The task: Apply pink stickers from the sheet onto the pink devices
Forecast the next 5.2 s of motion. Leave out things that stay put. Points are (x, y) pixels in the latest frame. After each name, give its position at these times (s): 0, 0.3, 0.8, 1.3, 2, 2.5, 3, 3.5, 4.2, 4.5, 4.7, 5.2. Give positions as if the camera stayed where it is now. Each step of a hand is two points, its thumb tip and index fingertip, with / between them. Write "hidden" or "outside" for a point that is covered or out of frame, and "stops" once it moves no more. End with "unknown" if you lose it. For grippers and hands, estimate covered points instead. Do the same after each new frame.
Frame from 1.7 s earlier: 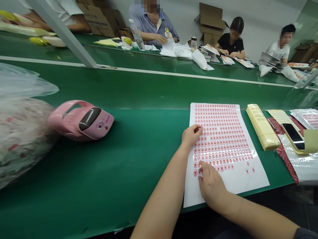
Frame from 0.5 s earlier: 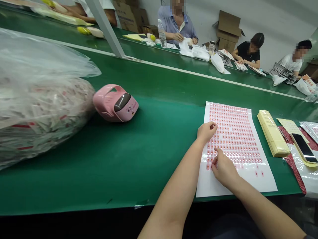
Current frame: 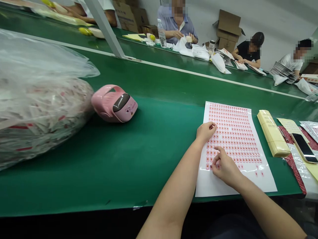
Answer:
small pink oval sticker: hidden hidden hidden hidden hidden hidden hidden hidden (257, 130) (249, 127) (253, 126) (252, 127)
left hand: (215, 126)/(216, 128) (215, 126)/(215, 128) (215, 125)/(214, 127) (215, 125)/(213, 127) (215, 125)/(213, 127) (215, 125)/(213, 127) (215, 125)/(214, 127) (215, 125)/(213, 127) (214, 124)/(212, 127) (210, 121)/(208, 124) (211, 123)/(209, 126) (214, 130)/(213, 131)
right hand: (214, 167)/(212, 148) (243, 157)/(244, 140) (246, 163)/(243, 147) (245, 164)/(242, 148) (245, 163)/(241, 147) (244, 165)/(241, 148) (245, 162)/(244, 146) (245, 159)/(245, 148) (260, 129)/(257, 133) (250, 126)/(248, 129) (253, 125)/(252, 128) (253, 126)/(251, 128)

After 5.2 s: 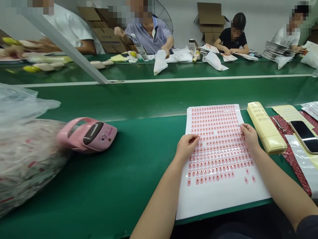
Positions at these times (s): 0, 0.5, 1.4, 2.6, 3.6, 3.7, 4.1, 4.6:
left hand: (199, 138)/(199, 139) (200, 138)/(200, 139) (205, 140)/(204, 140) (204, 140)/(204, 141) (204, 193)/(209, 187) (204, 192)/(208, 184) (205, 191)/(208, 183) (207, 192)/(210, 182)
right hand: (240, 125)/(241, 127) (241, 123)/(241, 125) (235, 127)/(237, 128) (246, 121)/(246, 123) (239, 125)/(239, 126) stops

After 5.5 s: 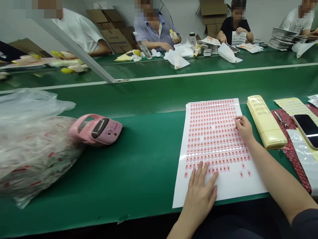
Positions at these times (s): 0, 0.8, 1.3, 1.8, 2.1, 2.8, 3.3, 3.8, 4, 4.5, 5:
small pink oval sticker: (236, 118) (235, 118) (235, 118) (234, 117) (234, 117) (234, 117) (229, 123) (218, 136) (218, 138) (218, 138) (213, 132)
left hand: (211, 185)/(218, 173) (218, 182)/(225, 172) (225, 176)/(235, 167) (230, 178)/(240, 173) (234, 181)/(243, 174) (240, 186)/(247, 178) (226, 165)/(229, 158) (217, 138)/(215, 139) (218, 139)/(216, 140) (218, 139)/(217, 140) (214, 133)/(212, 136)
right hand: (236, 120)/(236, 121) (235, 120)/(235, 120) (235, 120)/(234, 120) (234, 120)/(234, 120) (234, 120)/(234, 120) (234, 119)/(234, 119) (228, 124)/(230, 125) (218, 137)/(221, 137) (217, 138)/(220, 138) (217, 137)/(220, 137) (240, 160)/(236, 158)

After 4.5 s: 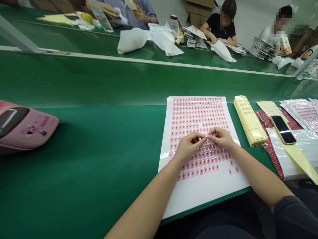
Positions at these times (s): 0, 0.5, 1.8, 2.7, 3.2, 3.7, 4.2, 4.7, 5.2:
small pink oval sticker: (207, 137) (202, 131) (206, 133) (203, 131) (189, 125) (183, 122) stops
left hand: (208, 138)/(206, 139) (204, 132)/(201, 135) (207, 134)/(204, 137) (205, 133)/(202, 136) (190, 125)/(189, 128) (183, 123)/(183, 125) (185, 122)/(184, 125) stops
right hand: (206, 136)/(208, 137) (229, 158)/(225, 157) (233, 171)/(228, 170) (210, 174)/(205, 169) (206, 172)/(203, 170) (205, 170)/(202, 172) (176, 177)/(176, 178) (179, 178)/(176, 182) (199, 171)/(195, 167)

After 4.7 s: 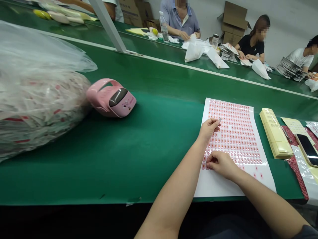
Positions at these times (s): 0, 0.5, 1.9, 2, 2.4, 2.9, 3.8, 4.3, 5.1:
right hand: (209, 166)/(208, 168) (226, 165)/(223, 161) (255, 173)/(252, 172) (255, 174)/(251, 171) (255, 172)/(252, 174) (256, 172)/(253, 174) (256, 172)/(252, 171) (253, 177)/(252, 178) (238, 161)/(237, 165)

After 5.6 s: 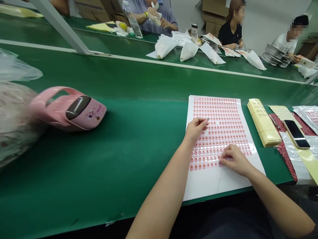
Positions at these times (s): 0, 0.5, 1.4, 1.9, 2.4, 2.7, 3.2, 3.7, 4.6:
right hand: (220, 160)/(219, 164) (220, 161)/(219, 163) (220, 161)/(219, 163) (220, 161)/(219, 163) (221, 162)/(219, 164) (220, 161)/(218, 163) (221, 161)/(219, 163) (221, 161)/(219, 163) (256, 158)/(252, 156)

